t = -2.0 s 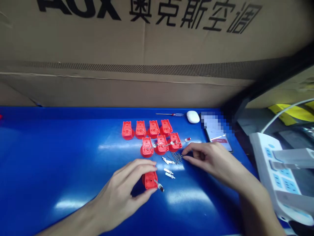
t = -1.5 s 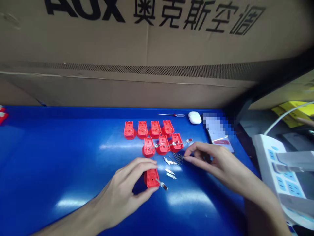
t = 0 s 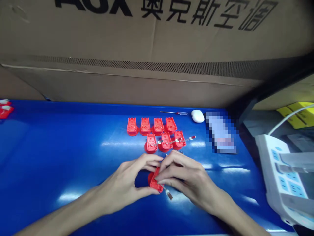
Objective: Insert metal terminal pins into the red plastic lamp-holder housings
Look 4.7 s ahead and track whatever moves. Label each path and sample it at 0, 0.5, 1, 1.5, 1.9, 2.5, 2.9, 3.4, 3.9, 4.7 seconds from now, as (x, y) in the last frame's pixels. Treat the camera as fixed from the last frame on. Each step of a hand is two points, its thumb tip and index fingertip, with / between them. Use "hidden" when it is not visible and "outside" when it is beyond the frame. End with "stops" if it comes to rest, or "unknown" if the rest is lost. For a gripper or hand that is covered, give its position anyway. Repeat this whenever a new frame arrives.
red plastic lamp-holder housing: (156, 182) (156, 181) (157, 182) (152, 174) (135, 144) (138, 146) (138, 142) (138, 139) stops
left hand: (160, 195)/(164, 162) (161, 195)/(164, 163) (161, 196)/(163, 163) (150, 180)/(151, 167) (139, 151)/(134, 135) (145, 153)/(139, 139) (145, 148)/(139, 138) (146, 144)/(140, 134) (119, 135)/(121, 125) (143, 117)/(142, 116)
right hand: (162, 185)/(156, 184) (169, 185)/(157, 189) (171, 179)/(158, 185) (190, 159)/(179, 166) (218, 136)/(207, 136) (173, 151)/(181, 130) (168, 150)/(177, 130) (169, 146)/(177, 129) (197, 135)/(197, 119) (160, 121)/(162, 126)

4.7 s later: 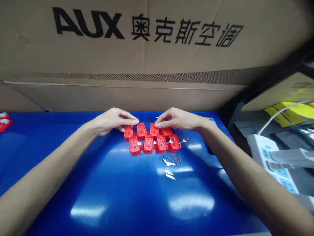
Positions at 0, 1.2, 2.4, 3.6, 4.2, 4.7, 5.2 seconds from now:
red plastic lamp-holder housing: (135, 146) (135, 146) (135, 144) (134, 133) (132, 135) stops
red plastic lamp-holder housing: (148, 145) (148, 145) (148, 145) (146, 135) stops
red plastic lamp-holder housing: (161, 144) (161, 144) (161, 144) (160, 134) stops
red plastic lamp-holder housing: (174, 143) (174, 143) (175, 143) (172, 133) stops
red plastic lamp-holder housing: (129, 132) (118, 185) (117, 176) (117, 176) (117, 176) (117, 176) (129, 178)
red plastic lamp-holder housing: (141, 130) (135, 181) (134, 171) (134, 171) (134, 171) (134, 171) (141, 167)
red plastic lamp-holder housing: (155, 130) (158, 191) (146, 184) (146, 184) (146, 184) (146, 184) (152, 180)
red plastic lamp-holder housing: (166, 132) (179, 193) (162, 182) (162, 182) (162, 182) (162, 182) (162, 167)
left hand: (140, 124)/(139, 123) (135, 171)/(135, 169) (137, 153)/(139, 136) (148, 144)/(148, 126) (134, 146)/(131, 118) (127, 192)/(132, 151) (147, 188)/(149, 157)
right hand: (156, 127)/(158, 131) (161, 182)/(165, 187) (165, 154)/(170, 132) (160, 142)/(159, 126) (170, 143)/(172, 118) (168, 202)/(156, 170) (161, 176)/(153, 160)

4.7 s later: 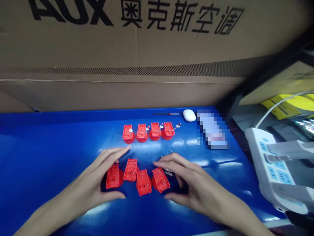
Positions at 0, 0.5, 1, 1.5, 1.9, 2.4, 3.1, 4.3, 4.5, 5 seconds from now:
red plastic lamp-holder housing: (114, 176) (126, 177) (121, 166) (119, 163) (117, 158) (108, 155) stops
red plastic lamp-holder housing: (131, 170) (139, 165) (136, 162) (133, 159) (131, 155) (125, 148) stops
red plastic lamp-holder housing: (144, 183) (150, 178) (152, 173) (148, 166) (148, 160) (144, 159) (143, 154) (140, 147) stops
red plastic lamp-holder housing: (160, 180) (160, 164) (165, 161) (162, 165) (165, 162) (158, 167) (157, 165) (156, 167) stops
left hand: (125, 192)/(129, 150) (146, 187)/(147, 155) (137, 173)/(139, 152) (130, 168)/(138, 148) (126, 166)/(132, 145) (134, 175)/(144, 167) (136, 173)/(147, 166) (155, 175)/(159, 156) (154, 174)/(158, 156) (152, 173)/(158, 154)
right hand: (167, 200)/(154, 168) (159, 174)/(151, 158) (164, 175)/(153, 154) (148, 178)/(147, 157) (156, 183)/(151, 147) (153, 185)/(149, 154) (164, 183)/(157, 149) (167, 156)/(170, 159) (168, 156)/(171, 160) (169, 152)/(171, 152)

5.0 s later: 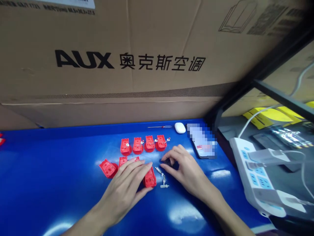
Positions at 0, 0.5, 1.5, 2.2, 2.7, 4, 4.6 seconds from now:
thin dark metal pin: hidden hidden (163, 161) (153, 176) (152, 179) stops
right hand: (163, 163)/(164, 163) (164, 164)/(164, 160) (166, 159)/(167, 162) (156, 175)/(153, 176) (155, 179)/(153, 179) (154, 182)/(158, 179) (158, 180)/(158, 180)

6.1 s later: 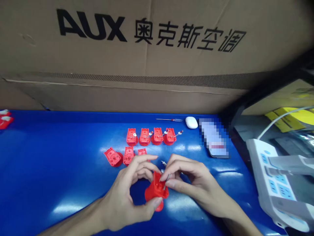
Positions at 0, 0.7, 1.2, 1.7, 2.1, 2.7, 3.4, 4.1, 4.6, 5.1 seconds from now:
red plastic lamp-holder housing: (156, 189) (157, 187) (156, 182) (153, 180) (152, 181) (152, 179) (153, 178) (153, 179) (155, 179) (156, 181)
thin dark metal pin: (164, 184) (166, 178) (164, 177) (171, 169) (164, 178) (166, 176) (164, 174) (162, 178) hidden hidden
left hand: (157, 199)/(158, 161) (159, 199)/(157, 160) (158, 195)/(154, 158) (155, 190)/(152, 158) (154, 190)/(151, 159) (155, 189)/(152, 159) (154, 189)/(151, 159) (156, 190)/(153, 159) (157, 191)/(153, 160) (158, 194)/(155, 162)
right hand: (166, 183)/(163, 183) (168, 177)/(167, 177) (166, 180)/(168, 178) (171, 174)/(172, 170) (164, 182)/(167, 178) (164, 180)/(165, 178) (164, 179)/(164, 177) (165, 178)/(168, 185) (164, 180)/(172, 188) (164, 181)/(177, 193)

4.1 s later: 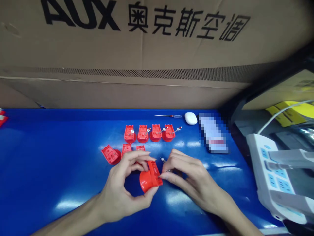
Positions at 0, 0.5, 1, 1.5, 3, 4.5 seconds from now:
red plastic lamp-holder housing: (151, 177) (152, 178) (153, 180) (155, 180) (154, 168) (154, 166)
flat silver metal terminal: hidden hidden hidden hidden (166, 183) (159, 196)
left hand: (154, 188)/(150, 157) (155, 189)/(150, 158) (156, 192)/(152, 160) (156, 191)/(152, 160) (152, 176)/(161, 164) (154, 198)/(162, 200)
right hand: (163, 176)/(166, 183) (162, 178)/(170, 186) (162, 179)/(175, 191) (164, 182)/(174, 190) (166, 183)/(168, 185) (159, 208)/(161, 207)

